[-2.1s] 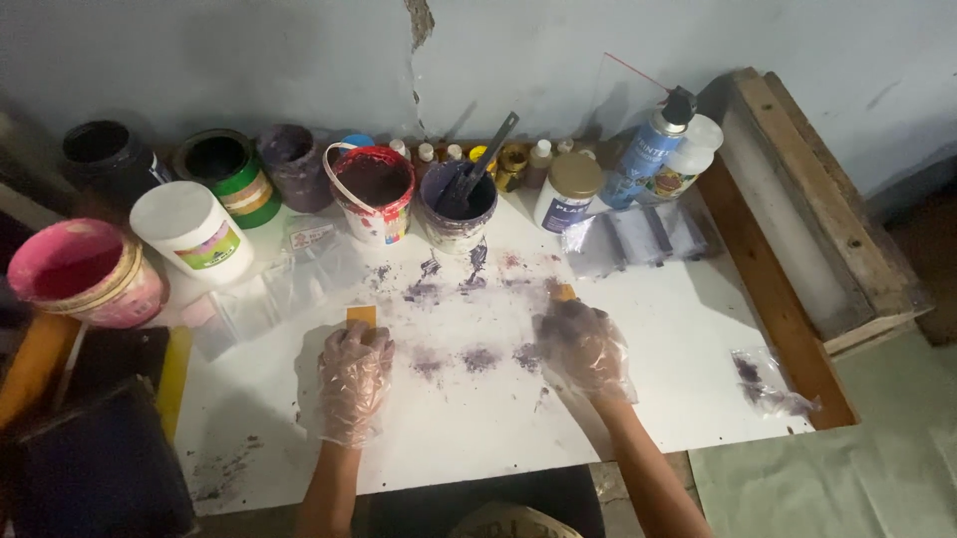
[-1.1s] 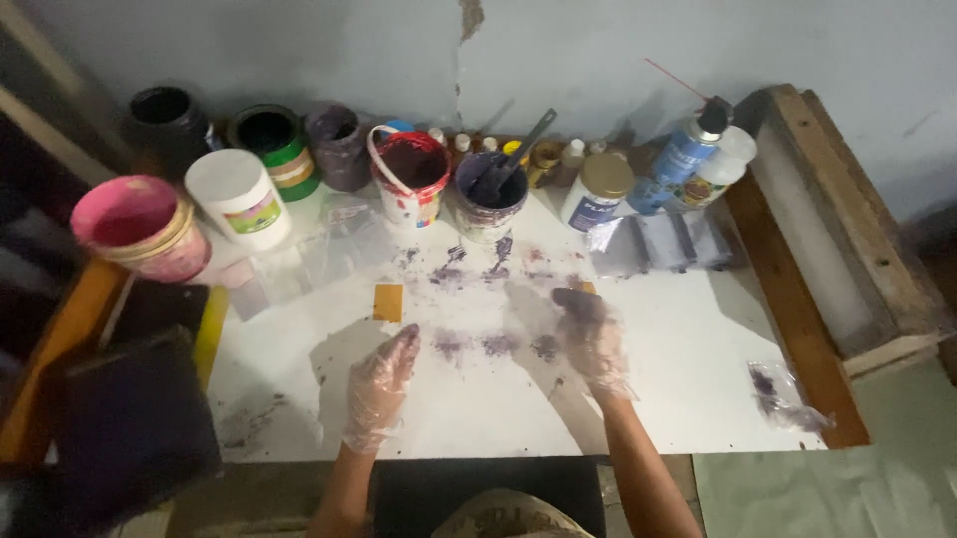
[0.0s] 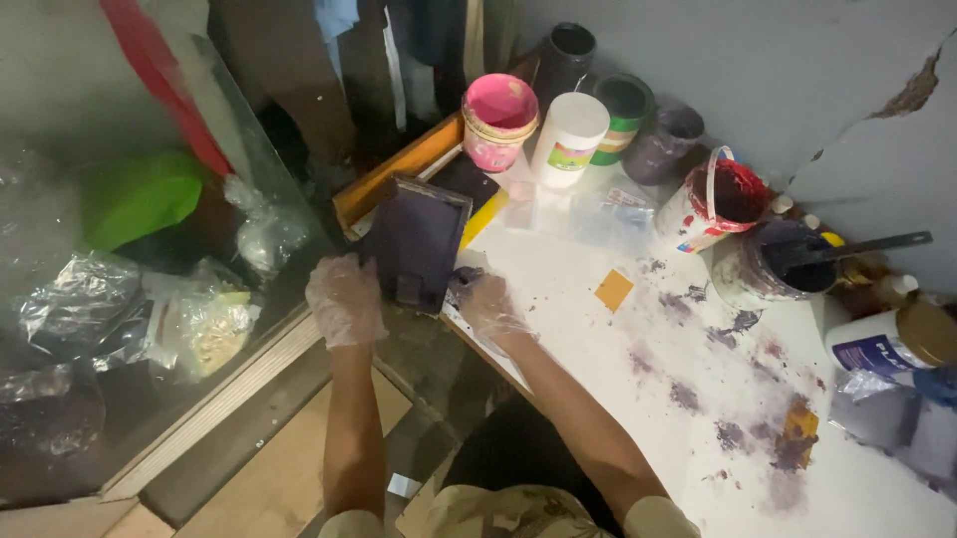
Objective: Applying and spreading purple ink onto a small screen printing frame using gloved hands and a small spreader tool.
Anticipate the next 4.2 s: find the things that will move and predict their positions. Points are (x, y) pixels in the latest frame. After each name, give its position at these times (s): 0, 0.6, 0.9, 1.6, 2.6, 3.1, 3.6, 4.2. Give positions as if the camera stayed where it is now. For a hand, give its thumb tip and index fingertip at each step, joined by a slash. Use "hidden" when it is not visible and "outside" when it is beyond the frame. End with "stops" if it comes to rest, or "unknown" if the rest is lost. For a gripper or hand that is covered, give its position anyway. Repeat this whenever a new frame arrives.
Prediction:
small ink-stained screen printing frame: (416, 244) (534, 265) (645, 328) (709, 394) (719, 391) (705, 391) stops
small dark ink spreader: (408, 288) (408, 288) (408, 288) (408, 288) (703, 438) (691, 426) (760, 402) (727, 400)
left hand: (368, 258)/(361, 276) (494, 284)/(487, 280) (608, 331)/(601, 317) (703, 402)/(697, 379) (712, 443)/(729, 373) (678, 430)/(694, 396) (681, 428)/(698, 393) (672, 431)/(689, 392)
right hand: (450, 280)/(453, 288) (576, 308)/(582, 301) (691, 378)/(699, 378) (774, 466)/(771, 444) (765, 450)/(765, 440) (739, 439)/(735, 422) (785, 398)/(773, 381) (774, 400)/(762, 387)

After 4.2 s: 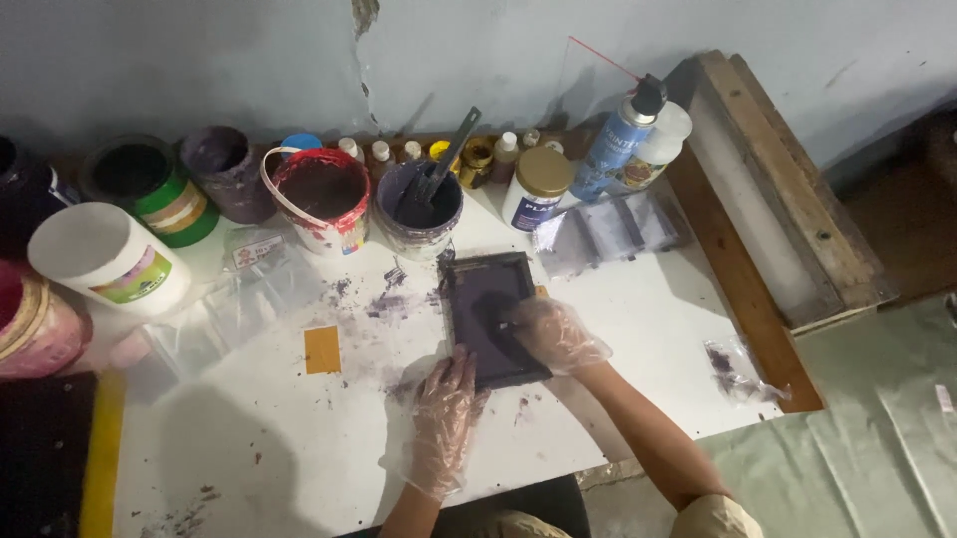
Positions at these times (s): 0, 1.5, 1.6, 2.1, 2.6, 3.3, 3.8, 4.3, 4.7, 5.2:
small dark ink spreader: (504, 320) (503, 332) (500, 302) (499, 317) (521, 344) (491, 362) (491, 348) (512, 352) (510, 325) (509, 294)
right hand: (513, 321)/(500, 317) (489, 338)/(487, 338) (501, 307)/(498, 301) (508, 309)/(496, 312) (521, 351)/(517, 354) (518, 370)/(511, 364) (500, 352)/(498, 338) (511, 362)/(502, 357) (515, 334)/(510, 326) (512, 298)/(502, 295)

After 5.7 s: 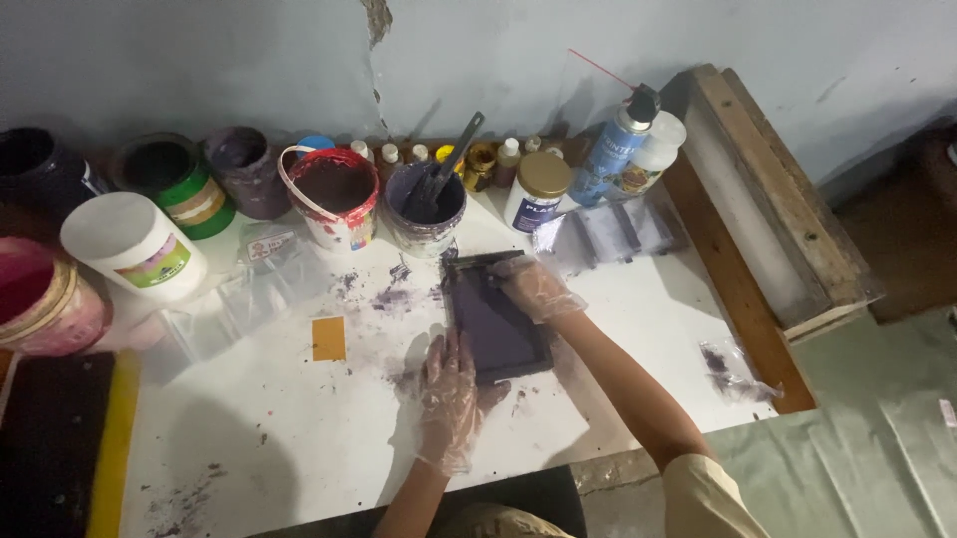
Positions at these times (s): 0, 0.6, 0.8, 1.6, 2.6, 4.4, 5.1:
small dark ink spreader: (498, 273) (499, 301) (506, 326) (504, 273) (524, 289) (509, 344) (507, 329)
right hand: (508, 264)/(512, 269) (503, 295)/(498, 304) (520, 336)/(511, 338) (504, 273)/(508, 281) (529, 295)/(514, 287) (506, 355)/(501, 345) (507, 331)/(506, 336)

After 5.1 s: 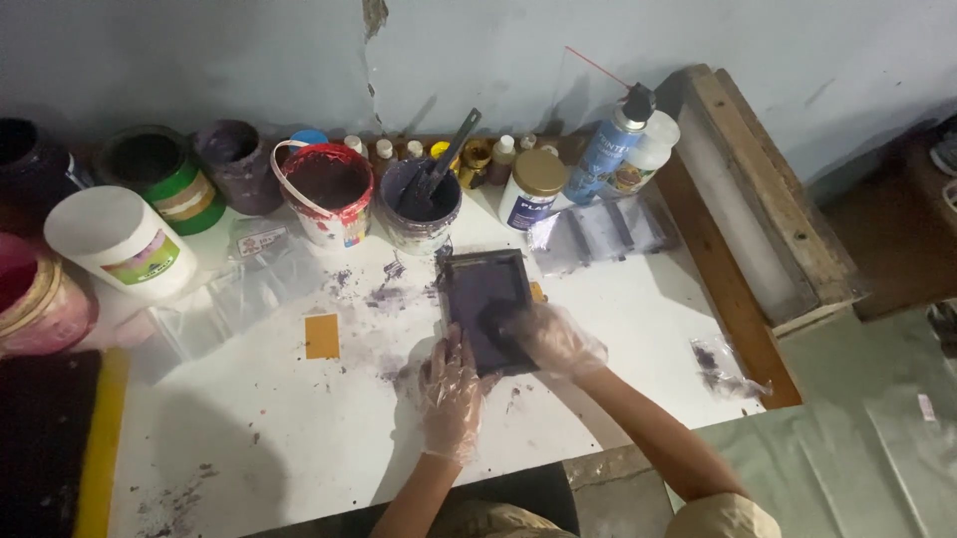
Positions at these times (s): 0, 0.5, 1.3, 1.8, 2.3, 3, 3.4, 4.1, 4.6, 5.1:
small dark ink spreader: (507, 326) (501, 297) (500, 318) (475, 315) (506, 286) (508, 346) (512, 280) (525, 320) (520, 296) (526, 344)
left hand: (500, 372)/(468, 338) (500, 375)/(468, 340) (502, 373)/(467, 336) (501, 377)/(451, 328) (501, 381)/(461, 331) (500, 380)/(462, 332) (500, 380)/(462, 329) (498, 381)/(464, 335) stops
right hand: (507, 328)/(506, 333) (499, 301)/(492, 295) (506, 314)/(506, 311) (455, 294)/(445, 284) (505, 288)/(493, 290) (528, 359)/(528, 364) (515, 279)/(499, 275) (532, 322)/(522, 327) (531, 298)/(527, 298) (536, 349)/(528, 358)

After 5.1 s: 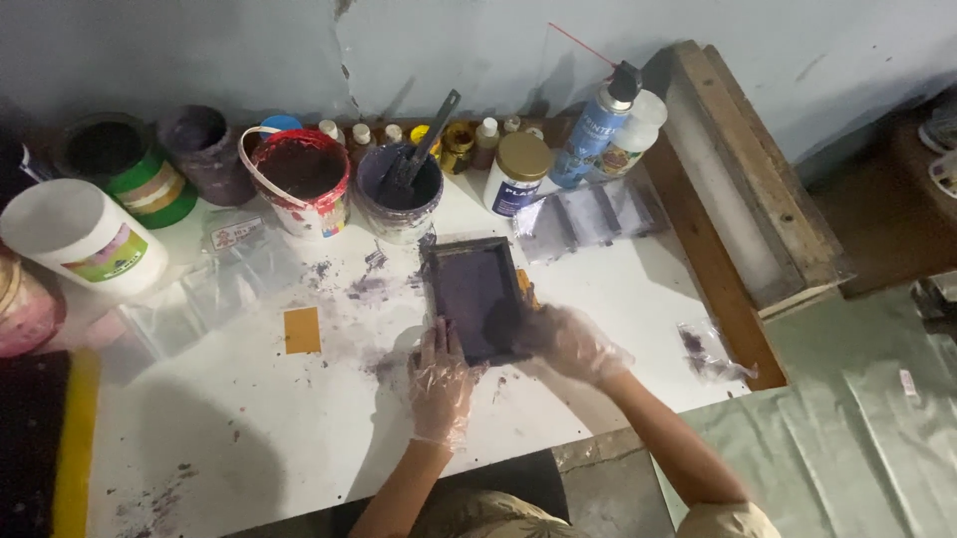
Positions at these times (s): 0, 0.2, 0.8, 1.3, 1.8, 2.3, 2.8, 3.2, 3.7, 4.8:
small dark ink spreader: (514, 329) (509, 299) (500, 331) (485, 258) (497, 335) (488, 265) (508, 319) (502, 263) (510, 316) (506, 275)
right hand: (525, 334)/(516, 343) (511, 306)/(500, 304) (504, 350)/(494, 336) (488, 264)/(473, 260) (504, 346)/(491, 336) (492, 273)/(480, 272) (515, 323)/(508, 327) (502, 262)/(492, 268) (515, 327)/(515, 328) (502, 279)/(495, 273)

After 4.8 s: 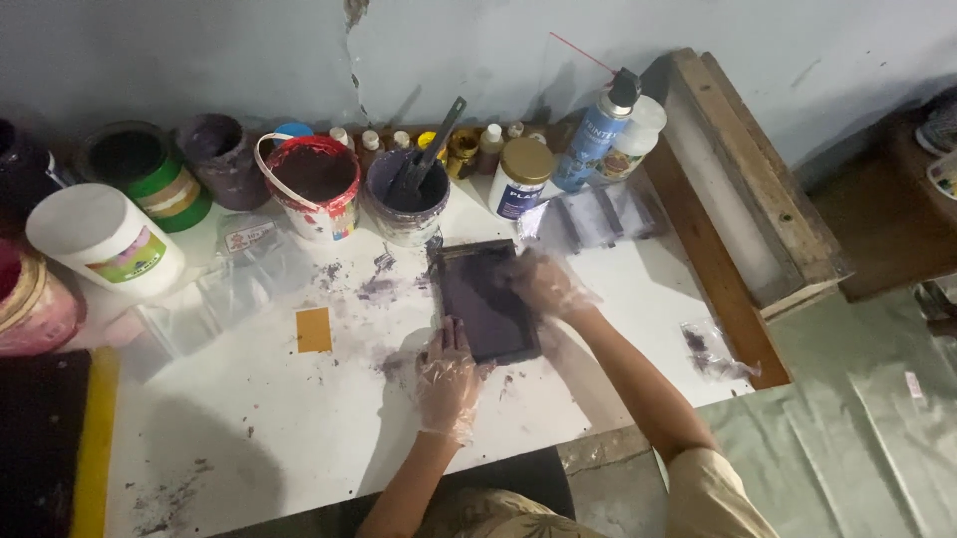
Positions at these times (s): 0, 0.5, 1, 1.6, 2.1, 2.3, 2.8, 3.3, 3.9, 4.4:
small ink-stained screen printing frame: (486, 303) (485, 304) (487, 304) (486, 306) (488, 304) (488, 304) (486, 304) (491, 302) (511, 292) (516, 294)
small dark ink spreader: (510, 275) (506, 316) (516, 338) (513, 345) (536, 309) (527, 311) (524, 315) (526, 310) (548, 310) (553, 312)
left hand: (493, 365)/(464, 323) (480, 365)/(476, 340) (496, 355)/(473, 346) (490, 359)/(459, 315) (432, 330)/(418, 305) (432, 340)/(417, 308) (433, 342)/(424, 316) (429, 354)/(420, 330) (378, 334)/(383, 306) (423, 351)/(418, 328)
right hand: (505, 279)/(499, 273) (512, 314)/(510, 316) (519, 357)/(512, 348) (498, 369)/(501, 357) (534, 302)/(533, 299) (531, 289)/(537, 294) (529, 302)/(526, 305) (526, 304)/(527, 303) (546, 312)/(554, 308) (538, 328)/(565, 325)

